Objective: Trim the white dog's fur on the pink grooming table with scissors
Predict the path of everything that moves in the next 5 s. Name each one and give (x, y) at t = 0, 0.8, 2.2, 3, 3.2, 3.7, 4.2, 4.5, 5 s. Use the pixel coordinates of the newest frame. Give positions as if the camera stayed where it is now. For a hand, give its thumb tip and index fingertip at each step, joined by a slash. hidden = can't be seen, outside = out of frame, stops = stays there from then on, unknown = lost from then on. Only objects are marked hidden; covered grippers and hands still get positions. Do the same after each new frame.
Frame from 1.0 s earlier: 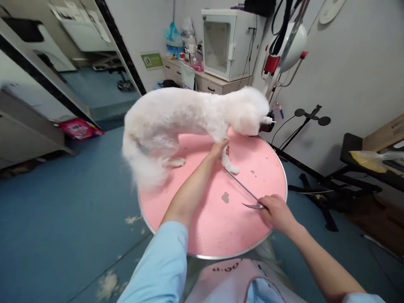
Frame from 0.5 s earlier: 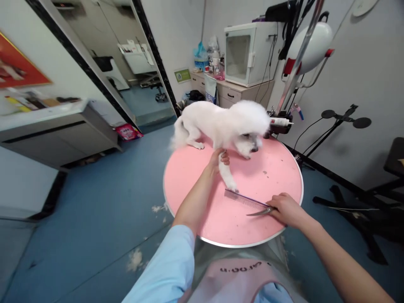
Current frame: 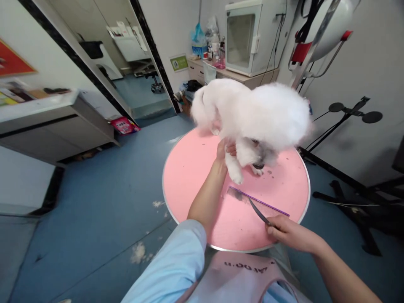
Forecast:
white dog: (246, 116) (267, 105) (266, 103) (265, 101) (266, 99) (266, 97) (268, 95) (273, 95) (262, 106)
curved steel scissors: (265, 220) (273, 215) (242, 212) (232, 213) (232, 213) (231, 214) (265, 207) (254, 186) (256, 205)
purple metal comb: (258, 204) (258, 204) (258, 204) (258, 204) (258, 204) (258, 204) (258, 204) (258, 204) (247, 197)
left hand: (229, 136)/(228, 146) (243, 135)/(236, 141) (245, 143)/(246, 149) (245, 150)/(248, 152) (246, 150)/(248, 153) (246, 150)/(248, 153) (252, 152)/(248, 155) (253, 150)/(250, 155) (232, 165)/(239, 172)
right hand: (264, 230)/(275, 239) (290, 232)/(260, 221) (232, 221)/(232, 213) (224, 226)/(229, 214) (224, 227)/(228, 215) (223, 228)/(227, 214) (241, 205)/(240, 203) (236, 182)/(237, 187) (263, 209)/(266, 206)

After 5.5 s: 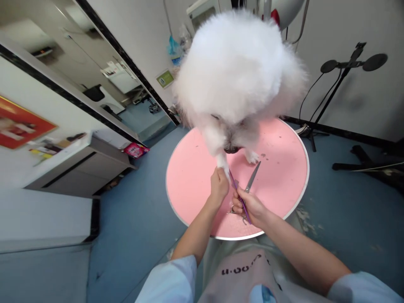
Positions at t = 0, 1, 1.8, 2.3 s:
white dog: (235, 93) (259, 100) (266, 96) (264, 98)
curved steel scissors: (249, 185) (234, 209) (234, 211) (229, 204)
purple metal comb: (240, 198) (253, 188) stops
left hand: (218, 167)/(225, 175) (222, 172)/(232, 183) (223, 173)/(232, 184) (221, 176)/(227, 185)
right hand: (236, 186)/(239, 198) (228, 231)/(228, 217) (225, 235)/(226, 218) (221, 223)/(222, 208)

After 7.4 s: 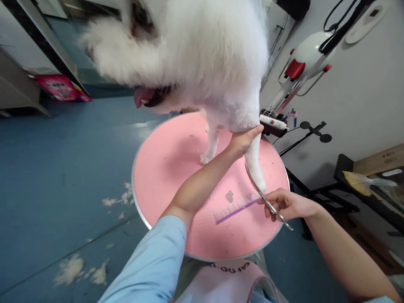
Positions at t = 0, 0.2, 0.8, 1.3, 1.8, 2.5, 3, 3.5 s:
white dog: (215, 72) (216, 72) (215, 76) (218, 72) (222, 73) (217, 79) (212, 82) (211, 74)
left hand: (264, 125)/(257, 127) (264, 125)/(257, 128) (264, 124)/(256, 127) (267, 127)/(259, 127) (268, 126)/(262, 124) (269, 128)/(263, 126) (267, 126)/(260, 124) (254, 134)/(250, 138)
right hand: (276, 223)/(257, 212) (273, 224)/(259, 215) (269, 222)/(259, 216) (276, 231)/(260, 217) (275, 217)/(260, 206) (269, 214)/(261, 207) (274, 224)/(261, 214) (264, 215)/(259, 207)

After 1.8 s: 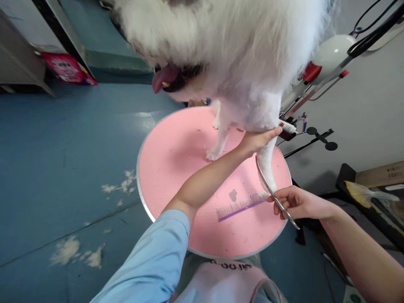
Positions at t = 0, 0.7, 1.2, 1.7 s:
white dog: (243, 67) (236, 73) (231, 75) (232, 67)
curved steel scissors: (275, 199) (271, 197) (271, 206) (266, 199)
left hand: (283, 128)/(277, 124) (284, 130)/(276, 127) (282, 127)/(274, 125) (268, 134)/(263, 138)
right hand: (282, 220)/(265, 207) (275, 217)/(266, 209) (278, 227)/(265, 216) (267, 217)/(262, 209)

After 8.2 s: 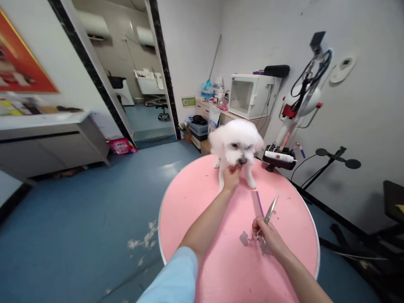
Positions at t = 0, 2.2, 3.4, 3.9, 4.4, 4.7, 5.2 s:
curved steel scissors: (268, 217) (231, 194) (276, 202) (260, 217) (253, 220) (254, 225) (239, 223)
purple metal comb: (259, 206) (258, 220) (258, 220) (258, 220) (256, 217) (248, 187) (226, 182)
left hand: (242, 164)/(239, 169) (252, 167)/(254, 172) (240, 168)/(238, 176) (239, 167)/(238, 176) (243, 168)/(242, 176) (240, 170)/(242, 175) (234, 164)/(234, 171)
right hand: (253, 217)/(256, 228) (237, 210)/(237, 205) (271, 204)/(272, 210) (264, 219)/(267, 223) (259, 226)/(261, 226) (260, 203)/(256, 202) (249, 193)/(241, 190)

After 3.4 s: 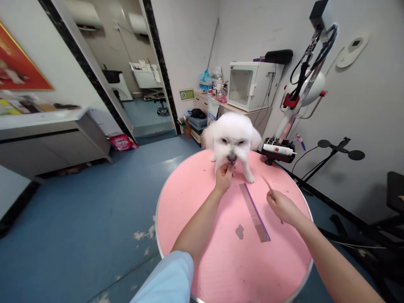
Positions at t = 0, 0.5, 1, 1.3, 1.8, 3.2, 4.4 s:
white dog: (232, 145) (230, 143) (230, 142) (230, 143) (228, 144) (223, 145) (219, 144)
curved steel scissors: (273, 196) (257, 211) (249, 214) (248, 220) (232, 218) (256, 177) (246, 159)
purple metal comb: (254, 212) (254, 212) (252, 211) (242, 183) (219, 178) (238, 147) (250, 221)
left hand: (235, 163)/(234, 171) (234, 162)/(233, 171) (237, 163)/(237, 171) (235, 165)/(238, 170) (229, 159)/(230, 166) (222, 165)/(223, 172) (214, 163)/(215, 170)
right hand: (267, 198)/(268, 204) (261, 213)/(264, 217) (256, 220)/(257, 220) (255, 198)/(251, 197) (243, 189)/(235, 185) (261, 157)/(253, 155) (251, 173)/(250, 172)

